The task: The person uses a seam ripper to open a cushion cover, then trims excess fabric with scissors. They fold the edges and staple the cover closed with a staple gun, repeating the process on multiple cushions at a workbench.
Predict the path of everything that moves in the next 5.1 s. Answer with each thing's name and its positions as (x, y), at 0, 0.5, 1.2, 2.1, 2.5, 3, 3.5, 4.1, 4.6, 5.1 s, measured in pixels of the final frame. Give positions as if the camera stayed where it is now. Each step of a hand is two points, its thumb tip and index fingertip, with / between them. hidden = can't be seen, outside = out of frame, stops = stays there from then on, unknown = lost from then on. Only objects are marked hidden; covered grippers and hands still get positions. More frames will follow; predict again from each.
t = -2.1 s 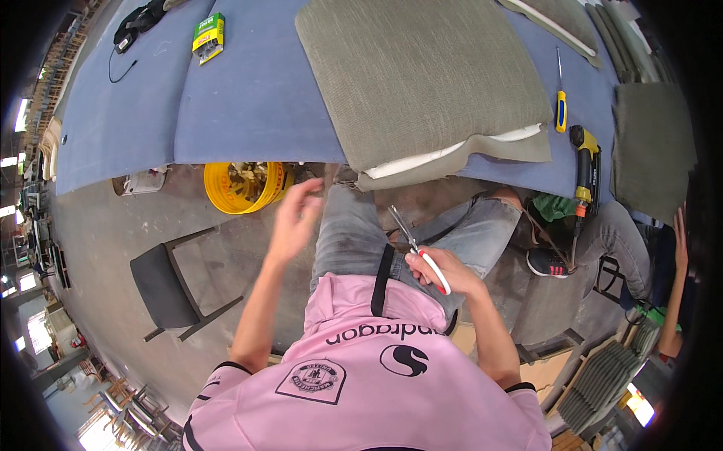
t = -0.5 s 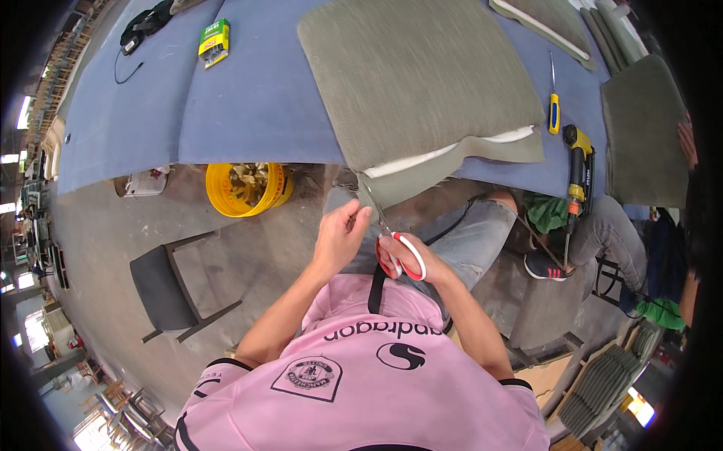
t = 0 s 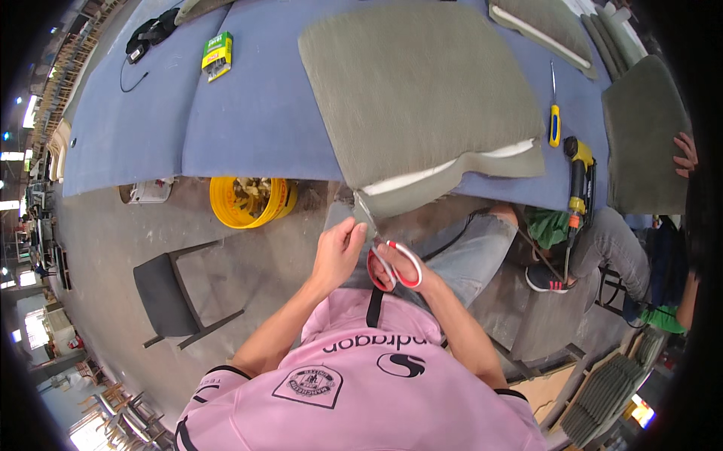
grey-green fabric seat cushion: (420, 96) (423, 95) (427, 92) (413, 104) (363, 43) (402, 115) (446, 161) (404, 68) (435, 152) (405, 126)
red and white scissors: (381, 245) (380, 245) (544, 185) (563, 188) stops
left hand: (362, 227)/(349, 240) (349, 230)/(338, 238) (394, 186)/(401, 207) (54, 228)/(99, 257) (485, 253)/(521, 252) (642, 164)/(679, 151) (648, 225)/(683, 214) unknown
right hand: (378, 245)/(384, 275) (369, 252)/(381, 269) (537, 199)/(545, 192) (533, 126)/(560, 87) (552, 93)/(586, 72) (600, 153)/(648, 114) (593, 196)/(662, 164) (630, 151)/(656, 147) (623, 153)/(646, 139) (637, 196)/(652, 182)

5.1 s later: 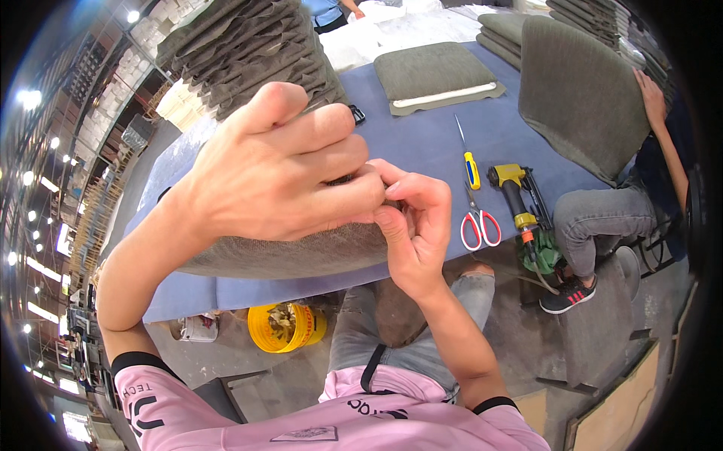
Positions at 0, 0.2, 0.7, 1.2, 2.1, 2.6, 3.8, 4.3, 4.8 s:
grey-green fabric seat cushion: (288, 250) (294, 256) (370, 208) (367, 212) (363, 223) (348, 218) (341, 213) (304, 236) (292, 232)
left hand: (352, 214)/(345, 185) (350, 218)/(326, 196) (360, 251)/(324, 225) (362, 247)/(318, 216) (365, 257)/(320, 243) (371, 260)/(317, 245) (358, 243)/(319, 239) (363, 212)/(319, 181) (374, 197)/(320, 205)
right hand: (374, 213)/(389, 190) (376, 220)/(387, 200) (365, 235)/(372, 215) (365, 237)/(374, 211) (354, 254)/(369, 234) (347, 247)/(364, 229) (361, 242)/(365, 224) (361, 248)/(405, 207) (375, 250)/(408, 213)

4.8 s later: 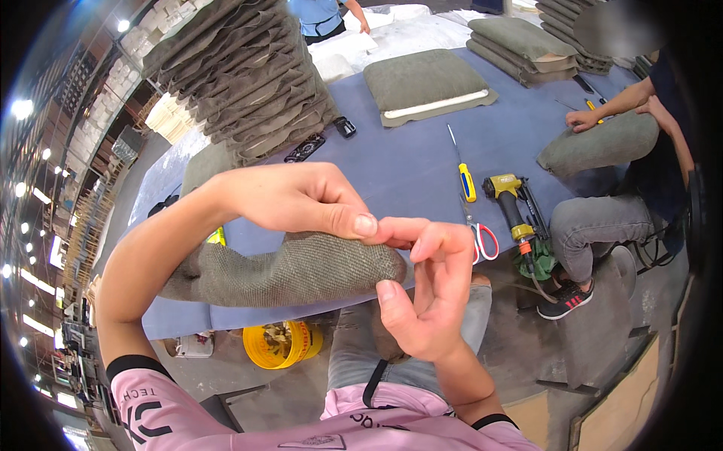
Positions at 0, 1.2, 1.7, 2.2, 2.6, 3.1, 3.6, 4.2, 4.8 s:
grey-green fabric seat cushion: (288, 271) (290, 225) (291, 216) (286, 227) (288, 227) (296, 231) (288, 235) (284, 236) (292, 239)
yellow and blue screwdriver-like tool: (465, 176) (562, 253) (478, 153) (392, 100) (354, 77) outside (338, 95) (296, 122) outside
left hand: (375, 231)/(317, 238) (389, 161)/(358, 188) (387, 152)/(369, 184) (396, 157)/(390, 193) (383, 164)/(383, 194) (401, 159)/(407, 192) (395, 163)/(404, 195) (390, 166)/(402, 201) (396, 179)/(396, 211)
right hand: (377, 284)/(412, 247) (607, 310)/(615, 229) (578, 174)/(550, 165) (458, 7)/(431, 13) (352, 5)/(346, 8) outside (353, 72)/(343, 45) (306, 70)/(310, 50) outside

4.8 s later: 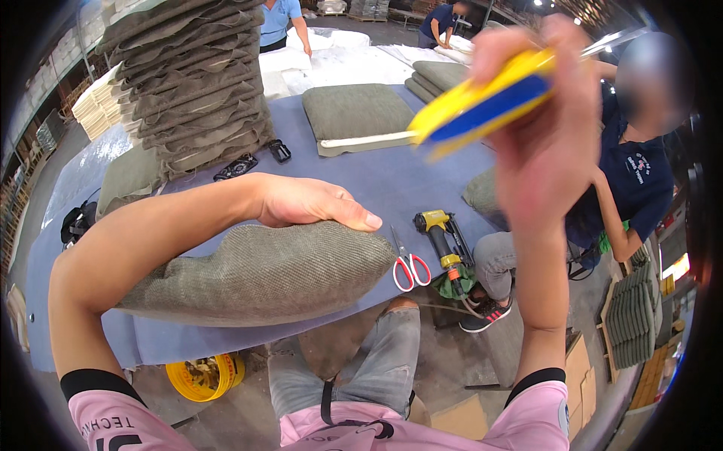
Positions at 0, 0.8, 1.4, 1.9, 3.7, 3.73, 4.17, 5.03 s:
grey-green fabric seat cushion: (262, 276) (262, 272) (264, 274) (258, 275) (259, 287) (253, 290) (250, 310) (257, 297)
yellow and blue screwdriver-like tool: (503, 92) (476, 268) (462, 276) (472, 305) (372, 221) stops
yellow and black pneumatic staple gun: (442, 237) (442, 237) (442, 237) (442, 237) (454, 225) (448, 223) (398, 320) (375, 318)
left hand: (374, 222)/(366, 249) (379, 217)/(348, 248) (380, 219)/(346, 245) (385, 219)/(364, 254) (349, 295)/(341, 295) stops
right hand: (527, 60)/(477, 42) (567, 320)/(555, 267) (529, 325)/(523, 288) (532, 356)/(554, 308) (436, 233)/(452, 217) (434, 230)/(449, 214) (401, 338)/(400, 311) (380, 338)/(376, 313)

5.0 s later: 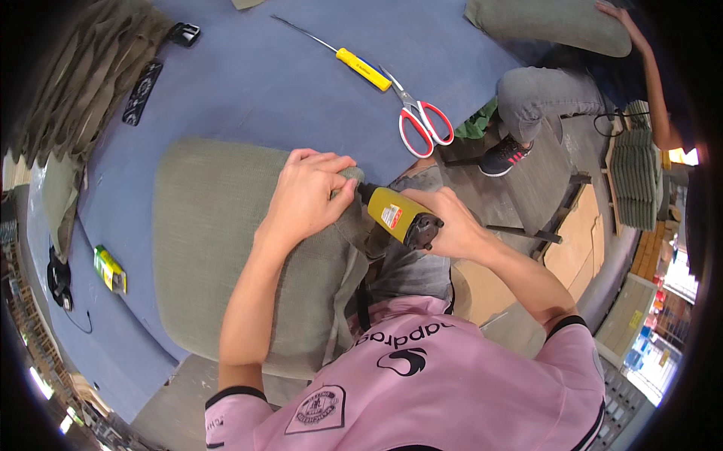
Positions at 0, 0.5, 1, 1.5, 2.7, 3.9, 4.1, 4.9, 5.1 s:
grey-green fabric seat cushion: (232, 250) (229, 252) (253, 264) (228, 322) outside outside outside outside outside
yellow and black pneumatic staple gun: (401, 216) (395, 216) (417, 65) stops
left hand: (351, 184)/(337, 191) (354, 179)/(345, 185) (238, 366)/(215, 357) (228, 372)/(187, 400) outside outside outside outside outside
right hand: (412, 239)/(398, 205) (400, 238)/(401, 203) (403, 76)/(412, 40) (301, 13)/(304, 60) unknown

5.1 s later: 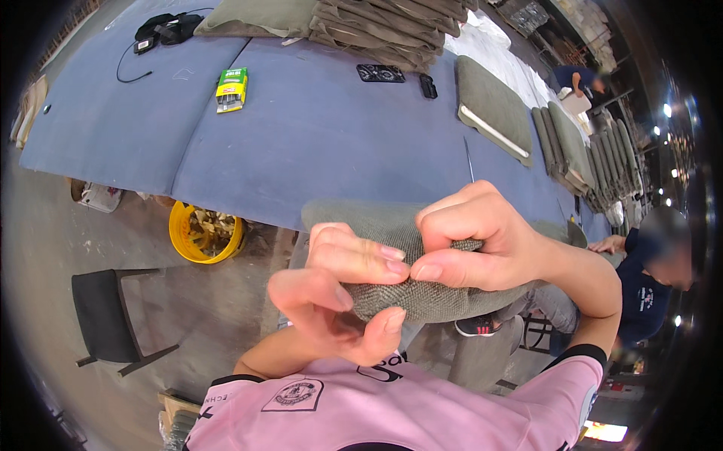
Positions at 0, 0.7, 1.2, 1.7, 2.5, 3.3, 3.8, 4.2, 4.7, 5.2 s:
grey-green fabric seat cushion: (416, 276) (495, 249) (464, 187) (460, 153) (471, 124) (462, 134) (464, 170) (464, 207) (478, 212) (477, 209)
yellow and blue screwdriver-like tool: (469, 163) (469, 163) (469, 163) (469, 163) (469, 163) (469, 163) (469, 163) (470, 191) (591, 172) (604, 203)
left hand: (402, 318)/(337, 296) (499, 256)/(484, 187) (538, 234)/(503, 210) (554, 153)/(529, 159) (520, 130)/(537, 134) (503, 136)/(530, 142) (512, 185)/(514, 171) (511, 208)/(516, 188) (508, 211)/(509, 187) (510, 204)/(508, 180)
right hand: (414, 279)/(449, 265) (519, 217)/(487, 245) (496, 218)/(477, 218) (496, 186)/(475, 208) (497, 149)/(484, 176) (492, 152)/(480, 177) (482, 198)/(476, 211) (470, 194)/(477, 194) (606, 172)/(597, 151) (628, 213)/(624, 198)

